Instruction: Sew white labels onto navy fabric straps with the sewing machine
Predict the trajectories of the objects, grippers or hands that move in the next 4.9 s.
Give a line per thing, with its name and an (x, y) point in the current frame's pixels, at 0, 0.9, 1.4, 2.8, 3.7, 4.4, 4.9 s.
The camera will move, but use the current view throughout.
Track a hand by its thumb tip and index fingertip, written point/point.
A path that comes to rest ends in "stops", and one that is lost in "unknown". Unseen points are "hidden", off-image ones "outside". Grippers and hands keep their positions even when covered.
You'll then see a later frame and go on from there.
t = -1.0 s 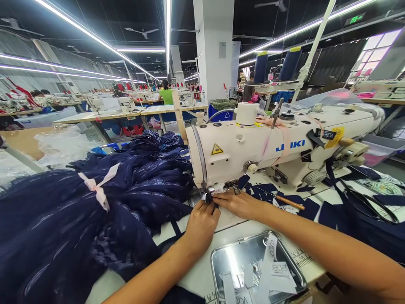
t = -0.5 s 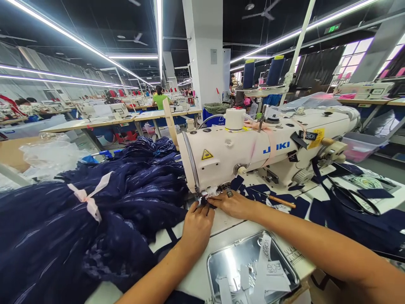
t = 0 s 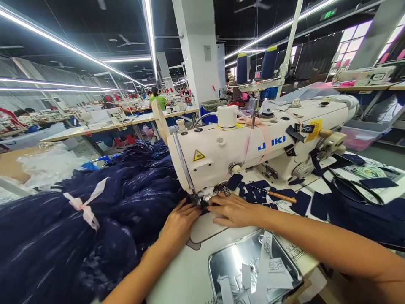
navy fabric strap: (165, 254) (165, 254) (165, 254) (165, 254) (165, 254) (165, 254) (204, 238)
left hand: (193, 217)/(205, 214) (199, 221)/(208, 215) (195, 223)/(207, 214) (192, 207)/(197, 199) (194, 200)/(195, 199) (154, 246)/(154, 241) (190, 234)/(198, 237)
right hand: (214, 219)/(208, 211) (215, 214)/(209, 214) (214, 213)/(210, 213) (226, 207)/(222, 211) (216, 211)/(215, 214) (218, 205)/(222, 204) (227, 213)/(227, 212)

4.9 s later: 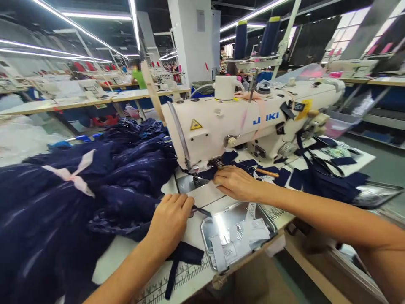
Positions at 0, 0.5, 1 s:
navy fabric strap: (196, 209) (194, 196) (199, 201)
white label: (218, 253) (220, 247) (222, 204)
left hand: (184, 204)/(191, 208) (192, 199)/(198, 193) (203, 201)/(203, 198)
right hand: (218, 187)/(218, 187) (225, 224)/(216, 226) (231, 198)/(230, 203)

